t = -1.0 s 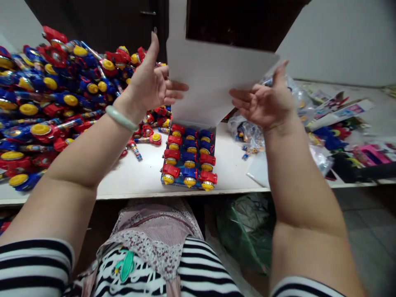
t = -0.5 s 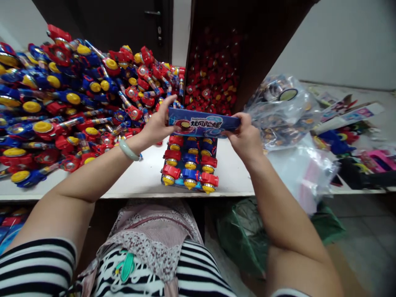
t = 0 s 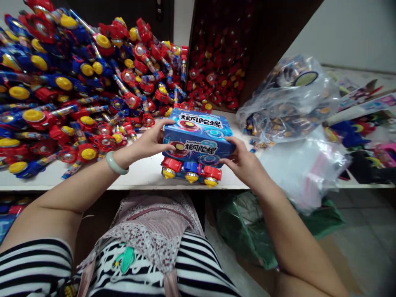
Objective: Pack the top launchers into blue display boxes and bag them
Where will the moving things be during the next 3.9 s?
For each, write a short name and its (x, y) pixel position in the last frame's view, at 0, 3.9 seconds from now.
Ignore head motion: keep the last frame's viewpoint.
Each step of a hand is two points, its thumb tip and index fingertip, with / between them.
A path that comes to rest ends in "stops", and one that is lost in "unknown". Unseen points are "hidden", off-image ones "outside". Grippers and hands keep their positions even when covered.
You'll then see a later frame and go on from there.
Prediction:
left hand: (177, 148)/(175, 124) (159, 132)/(162, 139)

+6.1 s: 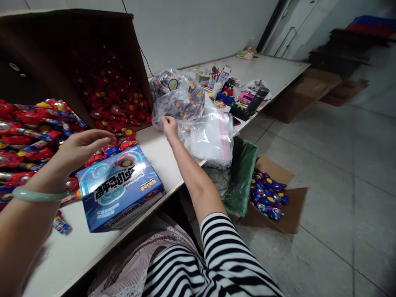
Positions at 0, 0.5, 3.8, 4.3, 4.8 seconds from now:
clear plastic bag: (195, 134) (144, 156) (70, 127) (83, 133) (97, 141)
left hand: (113, 138)/(113, 136) (139, 155)/(152, 127) (92, 155)/(98, 157) unknown
right hand: (161, 118)/(160, 118) (81, 217)/(84, 228) unknown

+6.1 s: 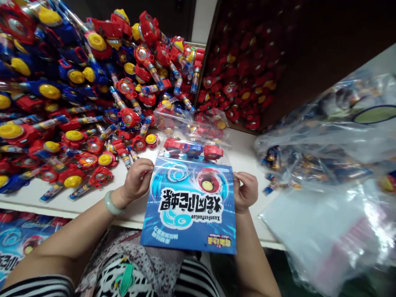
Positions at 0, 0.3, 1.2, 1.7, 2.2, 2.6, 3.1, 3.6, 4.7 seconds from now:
blue display box of top launchers: (192, 198) (192, 198) (191, 198) (190, 201) (183, 198) (177, 200) (174, 203) (159, 212) (159, 212)
clear plastic bag: (193, 144) (189, 156) (188, 158) (189, 167) (183, 178) (179, 193) (178, 198) (175, 207) (152, 253)
left hand: (150, 170)/(153, 170) (146, 199)/(154, 199) (154, 187)/(155, 185) (147, 201)/(150, 203) (139, 213)/(140, 217) (130, 225)/(128, 231) (135, 222)/(137, 220) (133, 244)/(132, 245) (72, 251)/(74, 247)
right hand: (234, 177)/(232, 175) (233, 208)/(231, 205) (219, 194)/(218, 196) unknown

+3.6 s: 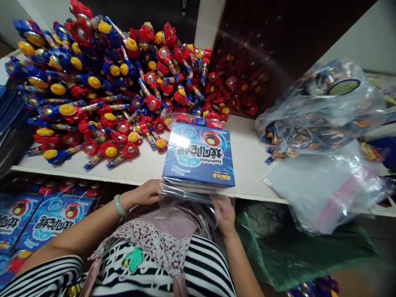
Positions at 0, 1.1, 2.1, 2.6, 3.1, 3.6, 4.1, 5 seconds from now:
clear plastic bag: (197, 169) (193, 186) (183, 171) (182, 174) (179, 173) (176, 172) (185, 187) (192, 173)
thin adhesive backing strip: hidden hidden (126, 187) (221, 220) (292, 245) hidden hidden hidden
left hand: (168, 194)/(165, 198) (125, 192)/(125, 191) (123, 191)/(128, 190) (126, 183)/(118, 186) unknown
right hand: (212, 199)/(208, 198) (228, 226)/(236, 224) (122, 185)/(127, 188) unknown

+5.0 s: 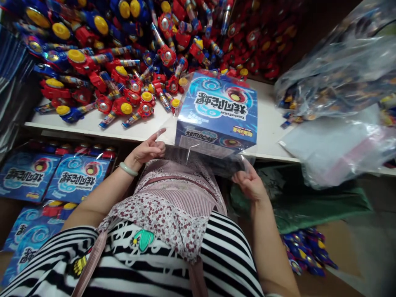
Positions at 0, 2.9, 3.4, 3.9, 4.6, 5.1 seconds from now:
blue display box of top launchers: (218, 111) (218, 111) (135, 128) outside outside outside
clear plastic bag: (214, 132) (223, 107) (162, 114) outside outside outside
left hand: (161, 150)/(168, 129) (178, 105)/(178, 109) unknown
right hand: (239, 178)/(238, 157) (261, 125)/(253, 127) unknown

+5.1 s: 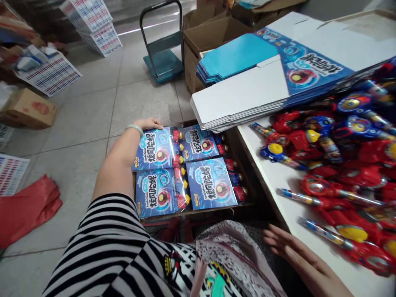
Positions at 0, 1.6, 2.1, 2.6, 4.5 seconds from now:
blue display box of top launchers: (157, 148) (151, 153) stops
clear plastic bag: (159, 147) (151, 153) stops
flat blue and white box blank: (285, 78) (285, 78) (285, 78) (290, 63) hidden
right hand: (283, 245)/(268, 227) (298, 273)/(288, 261) (295, 271)/(285, 260) (293, 276)/(284, 268) unknown

